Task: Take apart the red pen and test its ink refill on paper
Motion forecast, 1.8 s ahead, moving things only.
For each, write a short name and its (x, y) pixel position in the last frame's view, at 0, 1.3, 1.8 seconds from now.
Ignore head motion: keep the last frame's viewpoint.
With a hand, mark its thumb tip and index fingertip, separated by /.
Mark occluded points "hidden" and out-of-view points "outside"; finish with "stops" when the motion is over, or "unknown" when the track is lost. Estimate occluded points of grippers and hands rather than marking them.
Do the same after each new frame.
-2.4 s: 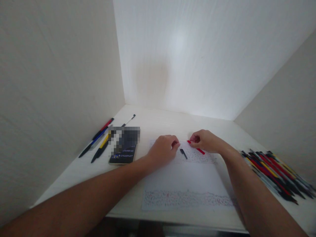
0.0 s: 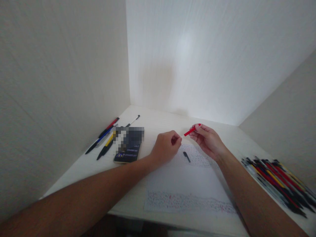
red pen barrel: (192, 130) (184, 133) (183, 136)
left hand: (180, 139)/(180, 141) (176, 131)/(177, 131) (181, 136)/(182, 124)
right hand: (195, 125)/(193, 128) (187, 134)/(187, 136) (182, 141)/(180, 143)

